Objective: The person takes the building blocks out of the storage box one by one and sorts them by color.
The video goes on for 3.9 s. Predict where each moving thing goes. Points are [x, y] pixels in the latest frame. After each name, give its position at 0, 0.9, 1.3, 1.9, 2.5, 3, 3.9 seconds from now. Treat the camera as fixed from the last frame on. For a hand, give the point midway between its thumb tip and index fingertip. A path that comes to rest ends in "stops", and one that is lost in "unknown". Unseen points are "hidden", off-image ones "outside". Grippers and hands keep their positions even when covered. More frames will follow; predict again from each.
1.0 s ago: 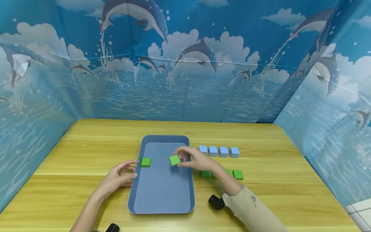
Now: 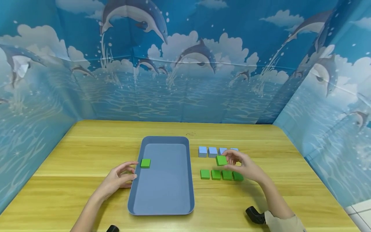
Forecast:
green square block: [221, 160] [248, 172] [250, 175] stops
right hand: [229, 161] [255, 172] [257, 175] [256, 176] [256, 176] [254, 165] [197, 142]

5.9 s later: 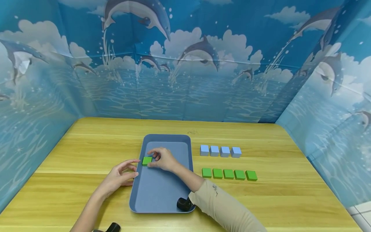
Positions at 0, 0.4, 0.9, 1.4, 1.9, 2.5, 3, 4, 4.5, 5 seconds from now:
green square block: [147, 161] [147, 161] [147, 161] [148, 159] [149, 154] [165, 151] [188, 153] [235, 160] [253, 168] [263, 172]
right hand: [154, 160] [154, 162] [155, 162] [154, 160] [156, 154] [172, 151] [195, 154] [243, 161] [260, 168] [270, 173]

